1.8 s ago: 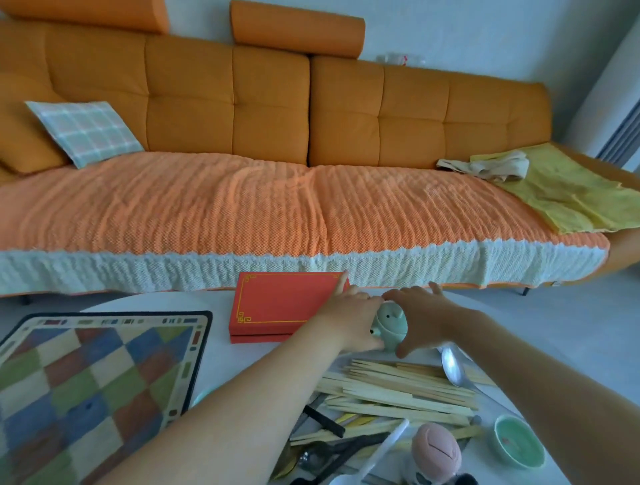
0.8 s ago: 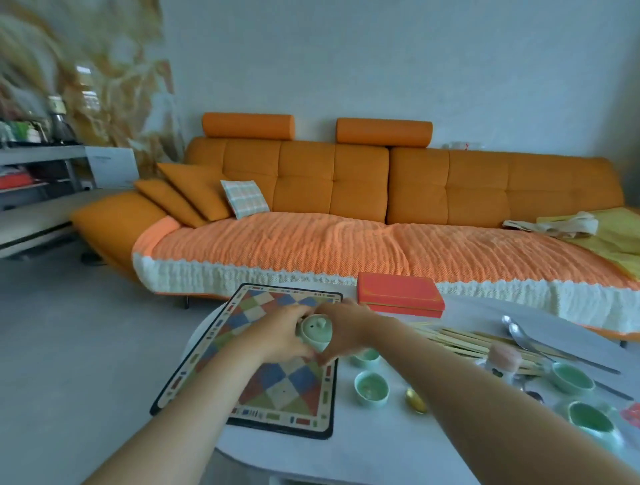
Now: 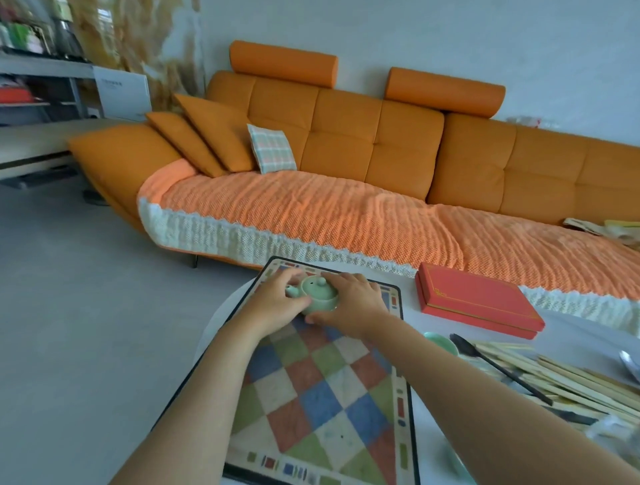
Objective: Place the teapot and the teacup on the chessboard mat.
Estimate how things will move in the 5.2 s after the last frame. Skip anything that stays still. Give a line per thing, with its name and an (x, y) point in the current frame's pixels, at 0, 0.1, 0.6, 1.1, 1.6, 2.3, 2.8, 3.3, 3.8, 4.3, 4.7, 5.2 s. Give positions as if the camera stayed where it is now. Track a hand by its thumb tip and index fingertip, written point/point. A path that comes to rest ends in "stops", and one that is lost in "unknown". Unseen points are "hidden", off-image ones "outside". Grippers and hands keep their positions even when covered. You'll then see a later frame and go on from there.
green ceramic teapot: (317, 294) (310, 285) (300, 279) (304, 283) stops
green teacup: (475, 450) (475, 450) (475, 450) (475, 450) (475, 450) (376, 366) (301, 335) (282, 310) stops
green teacup: (453, 385) (453, 385) (453, 385) (453, 385) (453, 385) (432, 374) (351, 352) (295, 344) (300, 341) (283, 345) (263, 345) (268, 347)
green teacup: (441, 344) (441, 344) (441, 344) (441, 344) (441, 344) (441, 344) (441, 344) (441, 344) (415, 342) (386, 340) (309, 361) (276, 393)
left hand: (310, 294)/(308, 268) (302, 289)/(301, 266) (296, 285)/(291, 264) (440, 313)/(438, 292) outside/(490, 418) (399, 389)/(393, 344) (321, 347)/(307, 306) (291, 307)/(277, 290) (325, 358)/(287, 322) (302, 361)/(285, 333) (289, 358)/(272, 323) (253, 369)/(254, 330)
right hand: (305, 314)/(321, 271) (297, 306)/(313, 264) (297, 294)/(307, 256) (442, 332)/(430, 299) (530, 441)/(500, 393) (432, 388)/(455, 366) (341, 362)/(356, 326) (284, 360)/(308, 302) (410, 347)/(407, 308) (376, 350)/(381, 305) (296, 381)/(300, 320) (262, 421)/(279, 357)

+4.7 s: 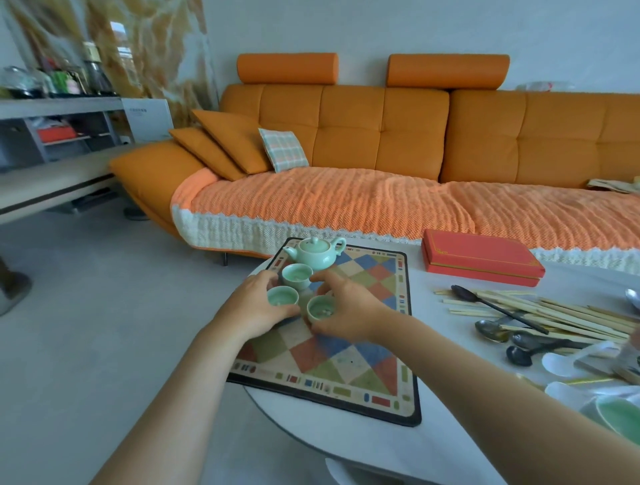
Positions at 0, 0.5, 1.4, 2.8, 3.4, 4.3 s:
green teacup: (322, 309) (295, 332) (278, 336) stops
green teacup: (620, 419) (620, 419) (620, 419) outside (395, 324) (352, 320)
small green ceramic pitcher: outside outside outside outside (480, 326) (364, 271)
left hand: (304, 304)/(288, 279) (276, 315)/(274, 286) (329, 312)/(320, 288) outside (409, 345)/(412, 316) (327, 255)/(312, 221)
right hand: (310, 322)/(311, 276) (284, 348)/(295, 304) (349, 342)/(348, 319) outside (482, 352)/(454, 305) (357, 284)/(358, 244)

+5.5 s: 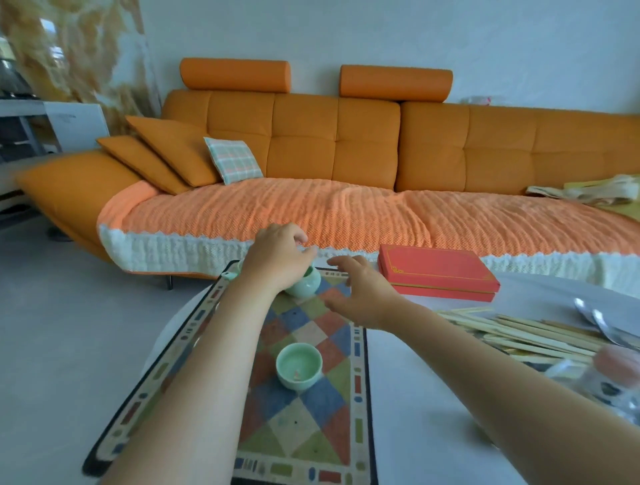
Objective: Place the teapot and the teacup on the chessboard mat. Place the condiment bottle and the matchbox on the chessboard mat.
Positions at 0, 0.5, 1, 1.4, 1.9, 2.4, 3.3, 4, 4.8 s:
green teacup: (299, 366) (299, 366) (299, 366) (299, 366) (299, 366) (294, 348) (285, 319) (277, 322) (274, 327)
green teacup: outside outside outside outside (600, 310) (380, 348) (302, 358) (272, 369) (258, 371)
left hand: (314, 245)/(306, 239) (586, 335)/(575, 315) outside outside (593, 313)/(600, 285) (370, 377)/(363, 325) (293, 315)/(284, 280) (284, 377)/(280, 340) (439, 329)/(431, 305)
right hand: (327, 297)/(329, 259) (599, 328)/(571, 317) outside outside (579, 326)/(578, 287) (368, 365)/(365, 318) (292, 380)/(300, 332) (275, 340)/(288, 303) (452, 329)/(442, 314)

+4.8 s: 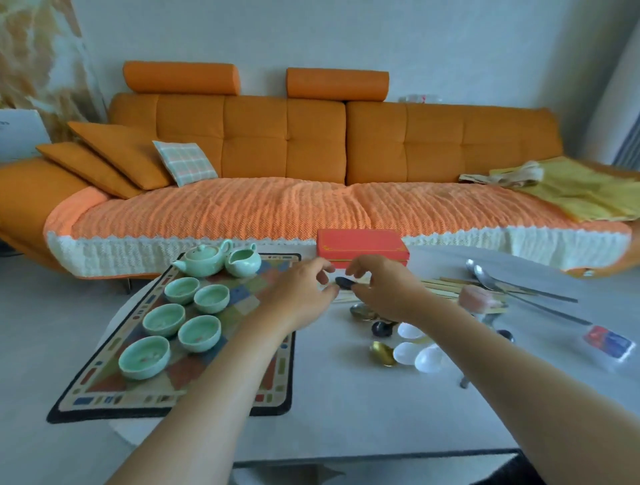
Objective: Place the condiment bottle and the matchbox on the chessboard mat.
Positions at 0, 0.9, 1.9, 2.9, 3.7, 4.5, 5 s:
pink-lidded condiment bottle: (474, 302) (465, 283) (275, 272) hidden (275, 249) stops
small matchbox with red and blue label: (608, 344) (608, 344) hidden hidden hidden (467, 292) (315, 288)
left hand: (338, 282)/(335, 266) (479, 305)/(474, 272) (234, 254)/(242, 232) (291, 251)/(286, 238) (564, 330)/(553, 302) (479, 287)/(461, 268) (286, 277)/(289, 266)
right hand: (354, 284)/(347, 273) (458, 288)/(466, 256) (265, 270)/(279, 260) (297, 270)/(303, 252) (571, 341)/(568, 309) (472, 323)/(469, 274) (312, 309)/(316, 276)

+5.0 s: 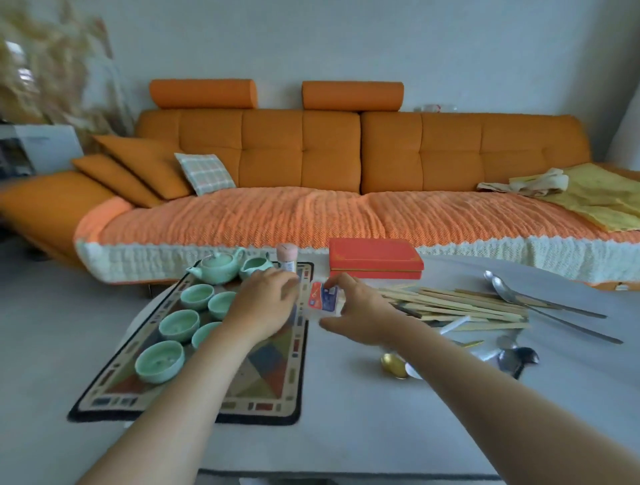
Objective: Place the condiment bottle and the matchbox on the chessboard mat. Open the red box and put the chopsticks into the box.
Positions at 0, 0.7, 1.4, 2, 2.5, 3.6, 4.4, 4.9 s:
small matchbox with red and blue label: (325, 298) (270, 297) (255, 298) stops
red box lid: (375, 255) (375, 255) (375, 255) (374, 263) (372, 273) (382, 224) (539, 288) (615, 364)
left hand: (296, 287)/(299, 275) (253, 288)/(264, 281) (336, 266)/(336, 252) (347, 273)/(342, 266) (354, 300)/(338, 250) (347, 237)/(337, 208) (468, 254)/(460, 269) (524, 394)/(526, 350)
right hand: (321, 319)/(326, 286) (254, 308)/(264, 282) (370, 270)/(366, 250) (382, 279)/(376, 263) (352, 291)/(341, 248) (347, 257)/(346, 203) (521, 293)/(485, 244) (584, 374)/(551, 317)

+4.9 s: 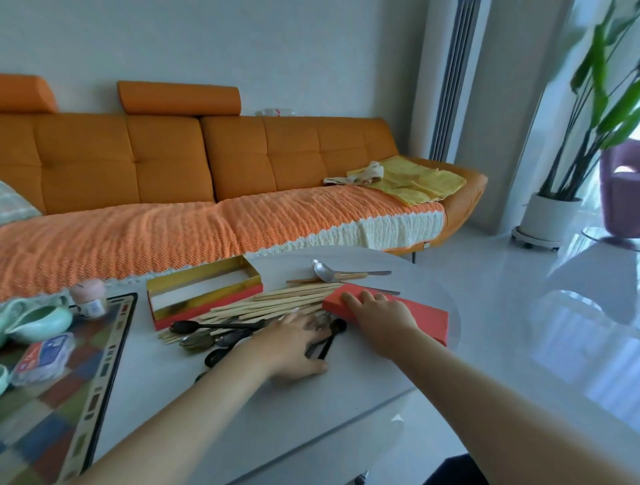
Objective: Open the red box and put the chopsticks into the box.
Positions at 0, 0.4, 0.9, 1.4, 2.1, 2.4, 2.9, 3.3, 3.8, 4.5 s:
red box lid: (390, 313) (390, 309) (392, 315) (392, 315) (398, 307) (411, 306) (408, 302) (405, 297) (415, 302) (415, 302)
bunch of wooden chopsticks: (275, 304) (275, 304) (275, 304) (275, 304) (275, 304) (275, 304) (264, 308) (265, 306) (252, 303) (268, 308)
left hand: (328, 363)/(332, 323) (314, 347)/(319, 323) (224, 304)/(216, 281) (211, 298)/(206, 296) (321, 321)/(324, 297) (321, 321)/(320, 311) (318, 307)/(317, 315) (321, 306)/(319, 314) (319, 292)/(314, 290) (263, 307)/(268, 301)
right hand: (373, 328)/(348, 289) (348, 323)/(349, 290) (264, 299)/(250, 269) (245, 305)/(227, 284) (358, 316)/(351, 280) (370, 313)/(367, 283) (364, 302)/(365, 280) (364, 297)/(365, 279) (328, 281)/(327, 269) (297, 303)/(286, 290)

